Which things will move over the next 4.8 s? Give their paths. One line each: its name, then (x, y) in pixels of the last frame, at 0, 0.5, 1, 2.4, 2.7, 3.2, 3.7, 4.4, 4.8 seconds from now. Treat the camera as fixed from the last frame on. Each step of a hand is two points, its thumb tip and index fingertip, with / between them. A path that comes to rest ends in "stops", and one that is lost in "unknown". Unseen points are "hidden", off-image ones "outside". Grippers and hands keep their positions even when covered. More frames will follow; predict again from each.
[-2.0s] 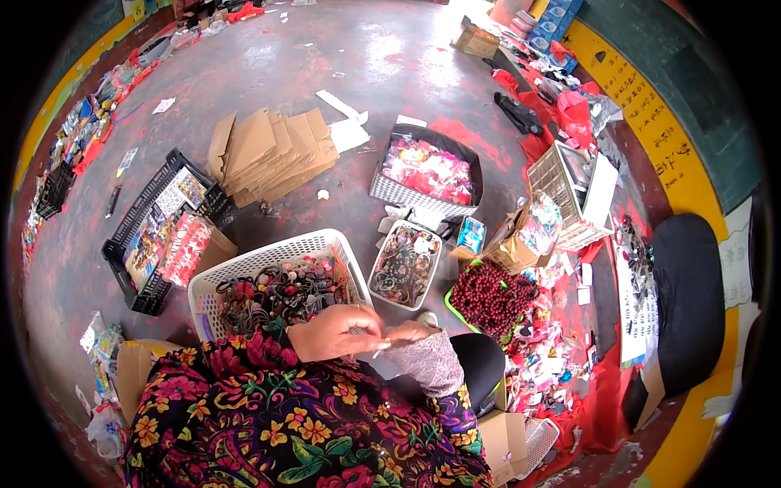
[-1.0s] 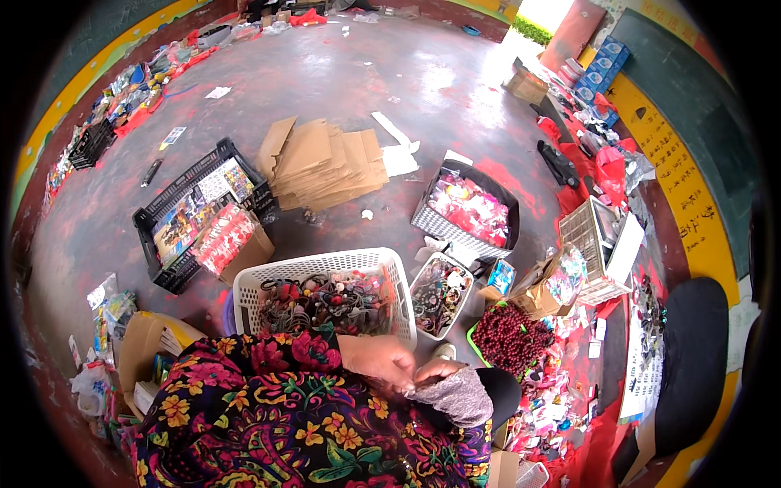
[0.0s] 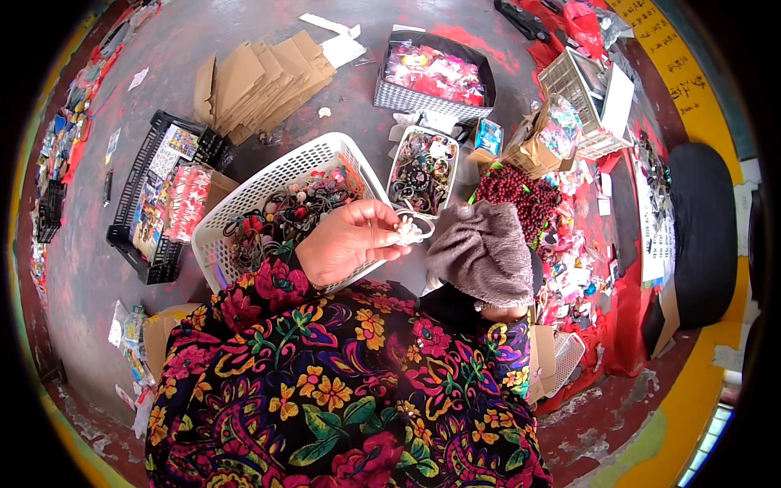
mauve fuzzy cloth: (482, 253) (469, 257) (479, 260) (449, 276) (458, 274) (450, 282) (459, 278) (464, 280) (472, 278)
cream hair tie with flower ornament: (411, 229) (409, 241) (413, 247) (408, 260) (412, 257) (407, 252) (408, 260) (411, 263) (410, 247)
left hand: (391, 235)/(399, 225) (399, 245)/(407, 235) (404, 252)/(407, 245) (406, 266)/(406, 258) (403, 260)/(405, 253) (406, 252)/(405, 248) (404, 253)/(403, 246) (403, 262)/(406, 256) (398, 251)/(405, 241)
right hand: (492, 203)/(477, 209) (444, 232)/(444, 220) (446, 252)/(440, 242) (407, 253)/(409, 239) (419, 260)/(425, 247) (418, 259)/(417, 244) (414, 250)/(410, 253) (427, 272)/(424, 266) (431, 261)/(419, 243)

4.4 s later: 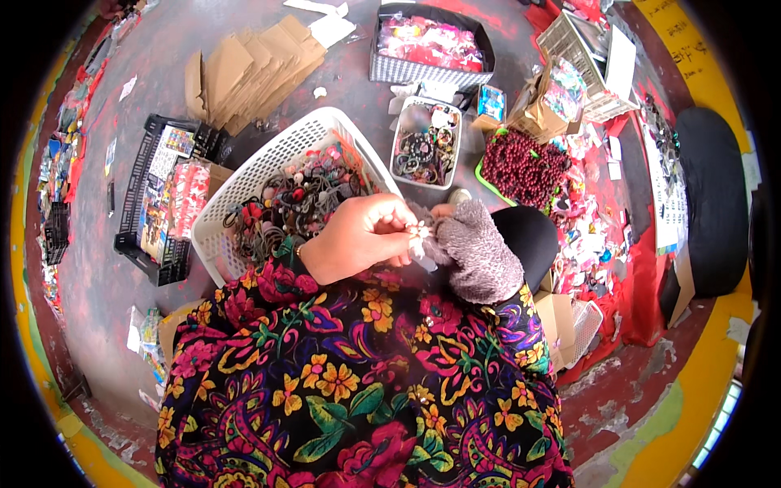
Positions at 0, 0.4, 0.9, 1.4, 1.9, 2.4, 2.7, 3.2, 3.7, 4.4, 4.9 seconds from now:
mauve fuzzy cloth: (476, 251) (485, 249) (462, 250) (475, 253) (473, 250) (471, 244) (474, 255) (477, 256) (483, 250) (462, 263) (464, 243)
cream hair tie with flower ornament: (419, 237) (415, 220) (413, 231) (415, 242) (424, 221) (408, 213) (414, 233) (409, 246) (407, 234) (405, 236) (407, 229)
left hand: (410, 236)/(412, 229) (403, 225)/(410, 213) (408, 238)/(413, 224) (412, 247)/(414, 233) (409, 230)/(415, 218) (401, 219)/(415, 198) (404, 233)/(418, 216) (406, 244)/(421, 225) (404, 229)/(414, 217) (404, 247)/(410, 240) (402, 228)/(416, 221)
right hand: (436, 245)/(433, 239) (439, 233)/(425, 214) (424, 246)/(418, 215) (416, 250)/(425, 245) (433, 247)/(419, 220) (438, 237)/(433, 215) (421, 239)/(424, 229) (414, 255)/(421, 242) (440, 235)/(439, 225) (414, 228)/(419, 226) (431, 236)/(429, 213)

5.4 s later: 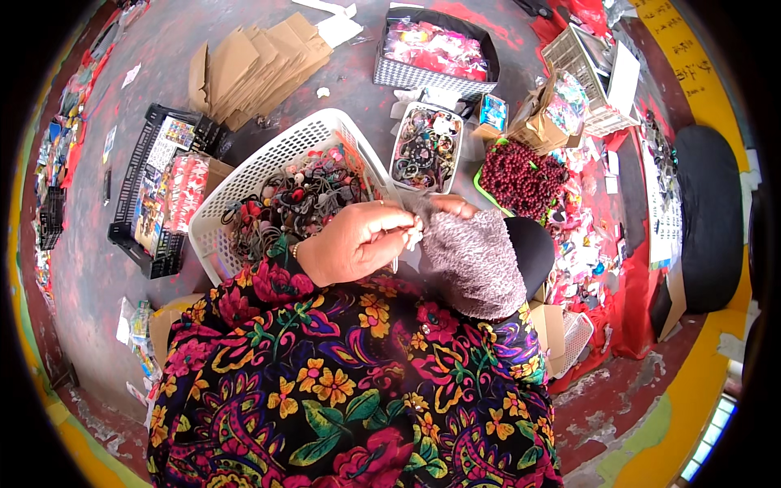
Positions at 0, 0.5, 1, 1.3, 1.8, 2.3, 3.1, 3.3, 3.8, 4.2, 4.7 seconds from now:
mauve fuzzy cloth: (473, 261) (467, 265) (475, 259) (476, 262) (474, 266) (475, 269) (471, 275) (471, 271) (484, 266) (479, 260) (462, 280)
cream hair tie with flower ornament: (411, 234) (401, 238) (397, 235) (403, 241) (399, 247) (400, 257) (400, 247) (400, 250) (390, 243) (397, 247) (392, 250)
left hand: (404, 238)/(416, 231) (397, 232)/(405, 238) (399, 237)/(408, 234) (402, 244)/(412, 246) (398, 252)/(402, 246) (404, 261)/(406, 258) (406, 260)/(405, 248) (405, 262)/(407, 252) (398, 240)/(405, 233) (402, 253)/(404, 250) (402, 260)/(401, 246)
right hand: (436, 240)/(425, 217) (412, 249)/(414, 245) (435, 228)/(440, 228) (422, 246)/(425, 243) (424, 243)/(415, 245) (414, 264)/(418, 263) (416, 250)/(424, 248) (416, 252)/(420, 253) (441, 235)/(442, 240) (421, 237)/(426, 235) (407, 242)/(423, 243)

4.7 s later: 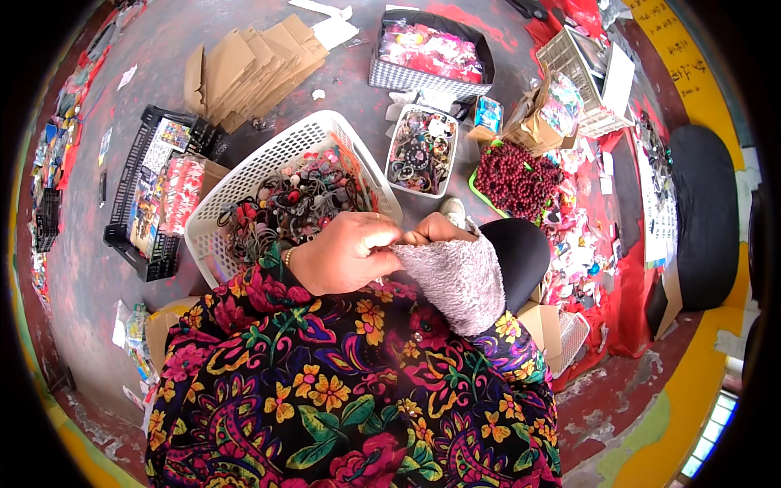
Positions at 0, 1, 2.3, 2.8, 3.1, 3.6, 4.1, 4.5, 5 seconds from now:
mauve fuzzy cloth: (459, 281) (473, 256) (471, 251) (468, 252) (472, 255) (463, 261) (477, 253) (471, 242) (468, 235)
cream hair tie with flower ornament: (389, 251) (390, 221) (407, 232) (401, 223) (402, 233) (404, 243) (399, 225) (387, 226) (382, 226)
left hand: (399, 262)/(398, 247) (389, 207)/(408, 209) (399, 229)/(404, 224) (391, 227)/(393, 216) (396, 242)/(400, 234) (395, 243)/(403, 236) (383, 219)/(397, 210) (374, 203)/(394, 206) (379, 201)/(393, 215)
right hand: (404, 243)/(419, 244) (443, 243)/(439, 223) (422, 241)/(422, 217) (414, 251)/(413, 229) (417, 244)/(416, 236) (409, 255)/(415, 250) (437, 212)/(436, 214) (434, 219)/(440, 203) (432, 233)/(425, 202)

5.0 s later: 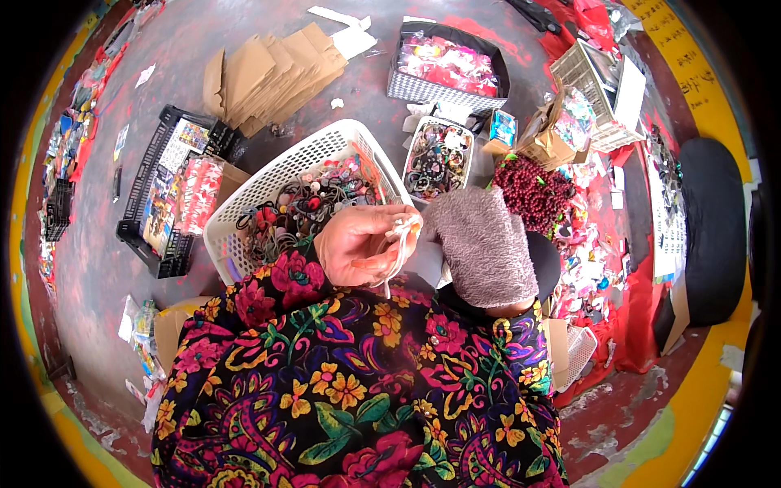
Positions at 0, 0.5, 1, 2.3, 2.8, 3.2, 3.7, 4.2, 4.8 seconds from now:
mauve fuzzy cloth: (483, 245) (482, 260) (483, 273) (457, 267) (466, 261) (480, 249) (465, 274) (466, 277) (471, 259)
cream hair tie with flower ornament: (402, 234) (420, 232) (421, 251) (416, 236) (423, 232) (412, 228) (416, 240) (414, 245) (416, 231)
left hand: (399, 210)/(412, 224) (415, 237)/(428, 230) (419, 256)/(425, 238) (418, 248)/(424, 222) (419, 247)/(425, 218) (413, 234)/(414, 228) (421, 251)/(416, 245) (410, 245)/(411, 241) (411, 234)/(406, 233)
right hand: (448, 243)/(443, 213) (443, 248)/(433, 219) (431, 255)/(440, 244) (417, 249)/(425, 235) (426, 244)/(429, 241) (445, 238)/(437, 214) (428, 241)/(430, 236) (427, 247)/(422, 233) (432, 247)/(440, 228)

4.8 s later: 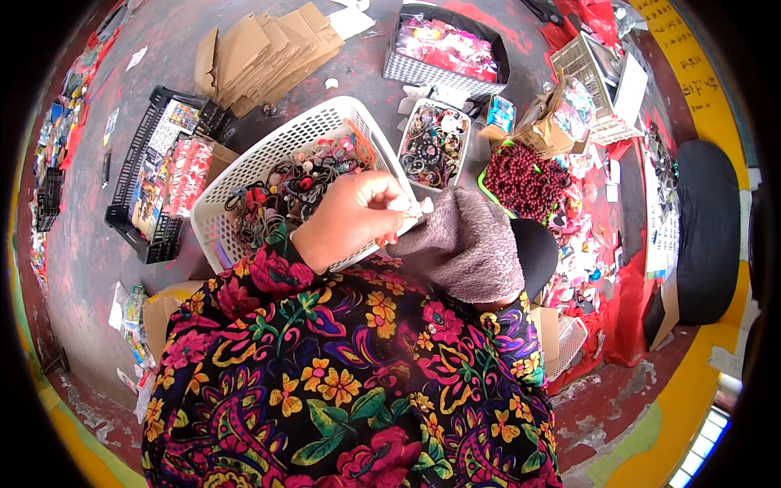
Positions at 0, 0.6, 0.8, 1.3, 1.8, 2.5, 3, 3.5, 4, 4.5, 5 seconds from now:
mauve fuzzy cloth: (471, 245) (468, 255) (468, 253) (468, 255) (474, 251) (467, 255) (475, 264) (465, 260) (482, 264) (471, 267) (482, 246)
cream hair tie with flower ornament: (415, 213) (420, 228) (426, 230) (417, 228) (415, 220) (423, 231) (414, 235) (418, 243) (416, 243) (416, 242) (415, 231)
left hand: (409, 217)/(404, 215) (422, 238)/(418, 232) (423, 238)/(418, 233) (416, 238)/(418, 232) (416, 227)/(412, 220) (417, 240)/(417, 234) (418, 236)/(414, 230) (419, 248)/(413, 247) (415, 232)/(417, 234) (424, 246)/(414, 248) (413, 218)/(414, 226)
right hand: (431, 232)/(440, 212) (422, 237)/(428, 230) (413, 238)/(432, 227) (425, 233)/(426, 224) (431, 232)/(433, 216) (428, 228)/(435, 220) (435, 233)/(424, 232) (422, 241)/(430, 231) (432, 241)/(432, 222) (432, 238)/(430, 235) (451, 231)/(452, 211)

